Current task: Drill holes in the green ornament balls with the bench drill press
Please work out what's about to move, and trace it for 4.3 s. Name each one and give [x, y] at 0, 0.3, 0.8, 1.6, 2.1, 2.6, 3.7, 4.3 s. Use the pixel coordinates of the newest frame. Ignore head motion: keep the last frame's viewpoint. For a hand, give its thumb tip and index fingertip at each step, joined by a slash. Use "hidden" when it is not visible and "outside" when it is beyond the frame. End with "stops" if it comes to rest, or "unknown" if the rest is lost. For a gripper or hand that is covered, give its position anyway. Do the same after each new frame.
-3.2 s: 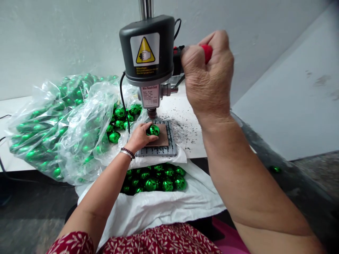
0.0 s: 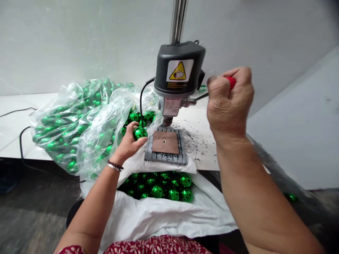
drill press lever with red knob: [230, 83] [228, 83] [229, 83] [222, 110] [214, 125] [231, 86] stops
green ornament ball: [140, 133] [159, 136] [162, 137] [165, 138] [166, 139] [164, 139] hidden hidden
left hand: [144, 139]/[139, 126] [163, 141]/[161, 134] [165, 143]/[163, 132] [169, 145]/[166, 132] [169, 145]/[165, 133] [168, 146]/[166, 137] unknown
right hand: [213, 78]/[216, 85] [208, 78]/[218, 84] [210, 76]/[223, 83] [208, 104]/[212, 108] [203, 117]/[205, 121] [214, 84]/[214, 92] [213, 82]/[217, 88] [209, 82]/[217, 88]

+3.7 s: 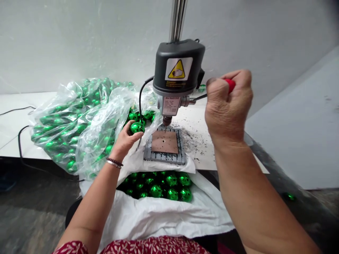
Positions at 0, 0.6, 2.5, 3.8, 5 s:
drill press lever with red knob: [229, 85] [229, 85] [231, 60] [220, 111] [231, 73]
green ornament ball: hidden [153, 136] [159, 136] [164, 138] [165, 160]
right hand: [213, 80]/[217, 86] [208, 80]/[217, 86] [214, 53]/[225, 66] [208, 104]/[211, 107] [216, 70]/[218, 77]

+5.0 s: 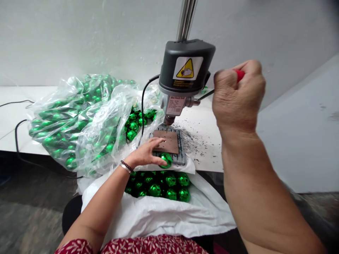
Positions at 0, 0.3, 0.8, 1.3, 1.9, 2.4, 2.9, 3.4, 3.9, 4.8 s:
drill press lever with red knob: [239, 75] [237, 78] [236, 82] [236, 78] [238, 66] [238, 77] [234, 97] [228, 112] [217, 127] [237, 76]
green ornament ball: [165, 160] [198, 195] stops
green ornament ball: hidden [132, 130] [139, 129] [158, 137] [163, 136] [165, 138] [165, 137] [165, 137] [166, 137] hidden
left hand: [165, 158]/[165, 141] [134, 134]/[131, 131] [145, 134]/[140, 124] [162, 142]/[157, 132] [164, 143]/[165, 130] [170, 144]/[168, 134] [170, 144]/[167, 134] [170, 144]/[167, 135] [170, 144]/[167, 136] [135, 133]/[134, 125]
right hand: [223, 72]/[225, 79] [224, 69]/[222, 81] [220, 75]/[223, 83] [216, 73]/[229, 79] [219, 62]/[235, 71] [219, 71]/[232, 79] [220, 90]/[223, 96] [216, 106]/[217, 108] [207, 120]/[207, 123] [225, 66]/[226, 79]

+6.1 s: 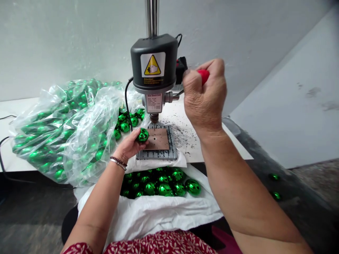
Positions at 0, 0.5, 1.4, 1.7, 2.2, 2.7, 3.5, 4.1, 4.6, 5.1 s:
drill press lever with red knob: [203, 76] [204, 76] [202, 59] [199, 47] [200, 47] [204, 70] [198, 108] [201, 93] [204, 67] [204, 72]
green ornament ball: [142, 135] [147, 133] [151, 134] [154, 135] [152, 134] [155, 135] [155, 136] [155, 136] [155, 176] hidden
left hand: [143, 129]/[144, 131] [151, 136]/[147, 127] [155, 138]/[152, 129] [157, 142]/[155, 128] [155, 135]/[153, 131] [159, 139]/[155, 131] [159, 139]/[155, 132] [159, 140]/[156, 135] [123, 129]/[127, 124] [128, 130]/[124, 127]
right hand: [191, 67]/[196, 77] [191, 68]/[196, 77] [188, 55]/[198, 64] [190, 41]/[194, 54] [188, 42]/[194, 54] [186, 67]/[198, 75] [188, 102]/[190, 105] [190, 89]/[193, 94] [192, 66]/[195, 72] [190, 68]/[196, 74]

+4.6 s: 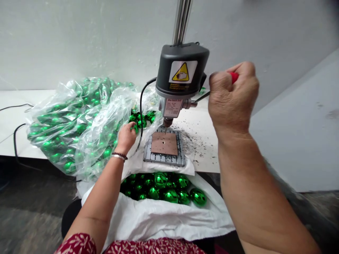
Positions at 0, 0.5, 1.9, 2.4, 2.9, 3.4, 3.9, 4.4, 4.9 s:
drill press lever with red knob: [233, 77] [232, 82] [232, 86] [226, 107] [218, 123] [208, 134] [235, 78] [234, 82] [231, 87]
green ornament ball: [134, 128] [133, 127] [164, 139] [164, 139] [165, 139] [165, 139] [164, 150] hidden hidden
left hand: [134, 129]/[138, 124] [138, 131]/[134, 127] [168, 143]/[164, 132] [168, 144]/[165, 134] [169, 144]/[165, 134] [168, 144]/[166, 136] [167, 157]/[166, 143] [139, 128]/[137, 129] [145, 135]/[142, 133]
right hand: [219, 75]/[222, 81] [217, 77]/[224, 83] [211, 80]/[224, 86] [211, 100]/[217, 104] [208, 114]/[210, 118] [201, 126]/[203, 128] [219, 71]/[222, 80] [217, 78]/[223, 86] [214, 81]/[220, 88]

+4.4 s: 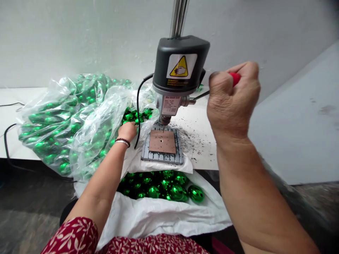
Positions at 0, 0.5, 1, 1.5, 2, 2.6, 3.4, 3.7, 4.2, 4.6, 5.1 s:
drill press lever with red knob: [234, 78] [231, 84] [231, 85] [233, 67] [234, 65] [234, 68] [225, 108] [219, 118] [211, 128] [231, 88] [231, 83]
green ornament ball: hidden [136, 132] [144, 134] [157, 134] [159, 136] [161, 137] [162, 137] [163, 138] [162, 138] [162, 139] [161, 190]
left hand: [136, 126]/[135, 127] [142, 133]/[140, 132] [145, 134]/[143, 124] [161, 137]/[157, 131] [162, 142]/[160, 130] [166, 142]/[163, 134] [166, 143]/[162, 133] [166, 143]/[162, 133] [166, 143]/[161, 133] [166, 143]/[163, 135] [133, 137]/[136, 131]
right hand: [216, 74]/[223, 82] [213, 77]/[219, 85] [210, 79]/[220, 85] [213, 64]/[229, 71] [215, 59]/[232, 68] [215, 63]/[231, 70] [214, 102]/[215, 105] [209, 110]/[211, 114] [200, 121]/[203, 123] [217, 86]/[218, 94] [219, 75]/[219, 84]

